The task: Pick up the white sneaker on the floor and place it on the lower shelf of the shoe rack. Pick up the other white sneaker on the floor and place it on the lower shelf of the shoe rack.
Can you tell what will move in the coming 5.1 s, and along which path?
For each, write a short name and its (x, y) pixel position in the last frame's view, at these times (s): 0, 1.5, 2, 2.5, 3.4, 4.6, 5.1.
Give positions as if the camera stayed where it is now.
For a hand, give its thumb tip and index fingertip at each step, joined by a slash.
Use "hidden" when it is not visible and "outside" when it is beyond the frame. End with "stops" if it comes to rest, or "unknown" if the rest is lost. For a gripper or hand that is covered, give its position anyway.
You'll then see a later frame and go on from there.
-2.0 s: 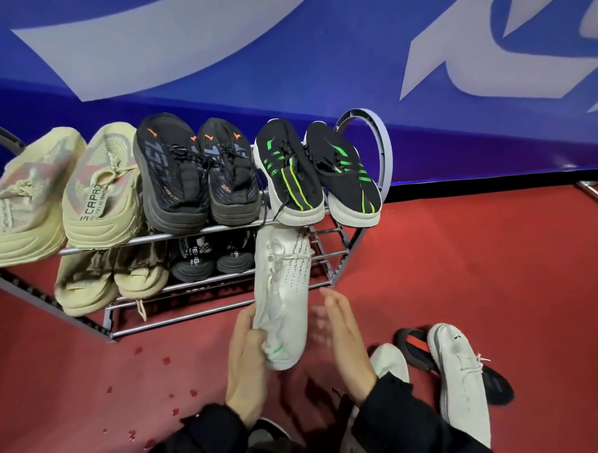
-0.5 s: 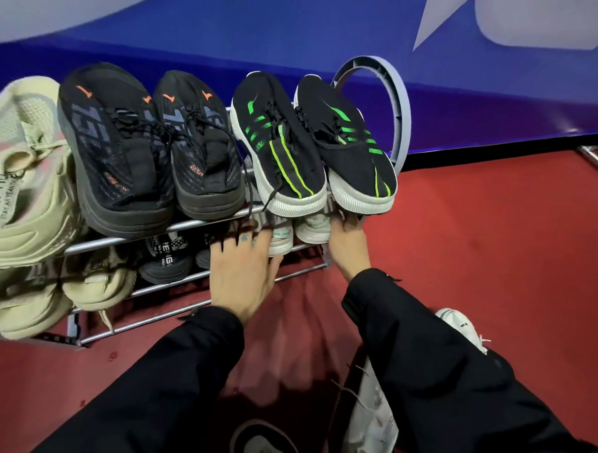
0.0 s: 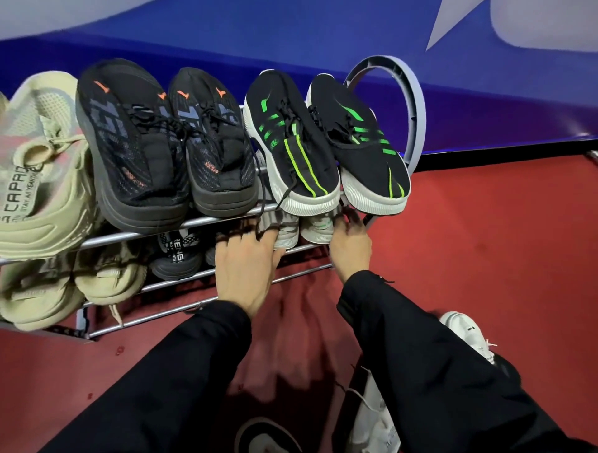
white sneaker with black lettering: (374, 416) (408, 419) (415, 406) (449, 421) (177, 449) outside (64, 449)
white lace-up sneaker: (469, 337) (469, 337) (464, 368) (476, 355) (286, 323) (135, 315) (106, 317)
left hand: (279, 252)/(267, 240) (363, 438)/(347, 403) (384, 431)/(381, 404) (392, 427)/(374, 388) outside/(190, 435) outside outside
right hand: (340, 217)/(337, 217) (358, 418)/(401, 384) (459, 417)/(457, 420) (543, 416)/(555, 424) (300, 329)/(302, 316) (132, 315)/(138, 317) (127, 318)/(125, 320)

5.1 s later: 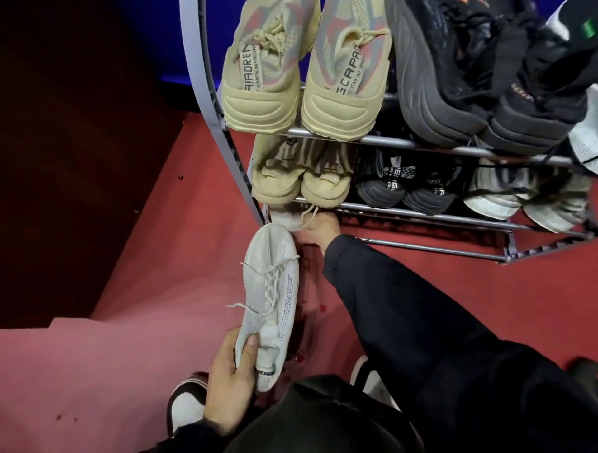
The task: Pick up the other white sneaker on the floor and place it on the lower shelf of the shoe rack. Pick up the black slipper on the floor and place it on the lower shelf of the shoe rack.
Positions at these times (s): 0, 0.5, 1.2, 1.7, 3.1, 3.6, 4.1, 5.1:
white sneaker with black lettering: (268, 301) (269, 283) (332, 228) (319, 223) (329, 217) stops
black shoe with red heel tab: hidden hidden hidden hidden outside (545, 393) (500, 366) (353, 298)
black shoe with red heel tab: (585, 375) (585, 375) (585, 375) (585, 375) (585, 375) outside (596, 407) (398, 286)
left hand: (254, 337)/(262, 331) (257, 316)/(265, 315) (312, 247)/(297, 222) (304, 237)/(296, 217) (487, 394)/(494, 392) (470, 391)/(486, 382) (440, 374)/(451, 356) (332, 314)/(338, 299)
right hand: (301, 226)/(304, 226) (299, 217)/(299, 220) (337, 224)/(349, 225) (330, 226)/(326, 233) outside outside (597, 405)/(578, 410) (442, 337)/(448, 327)

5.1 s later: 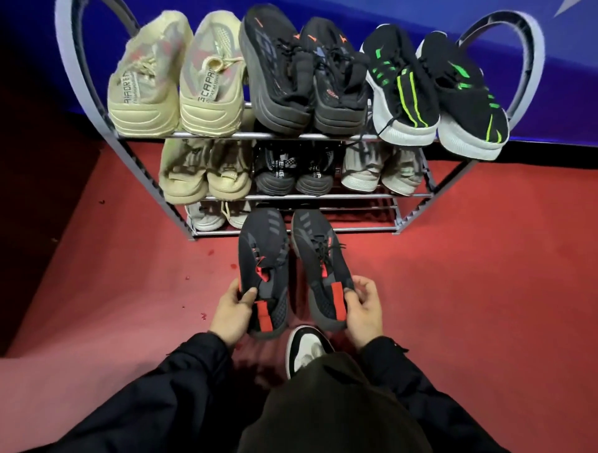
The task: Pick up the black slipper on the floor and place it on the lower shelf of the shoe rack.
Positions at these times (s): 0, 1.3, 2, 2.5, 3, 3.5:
black shoe with red heel tab: (263, 271) (293, 216) (288, 217) (289, 216) (288, 217) (283, 213)
black shoe with red heel tab: (322, 268) (341, 288) (337, 258) (320, 233) (311, 234) (319, 224)
left hand: (255, 292)/(259, 280) (299, 225)/(284, 223) (284, 234)/(274, 212) (285, 240)/(277, 210) (289, 239)/(281, 214) (276, 256)/(269, 237)
right hand: (346, 292)/(347, 282) (362, 288)/(362, 277) (346, 253)/(354, 244) (333, 215)/(340, 205) (327, 212)/(331, 213) (315, 217)/(329, 219)

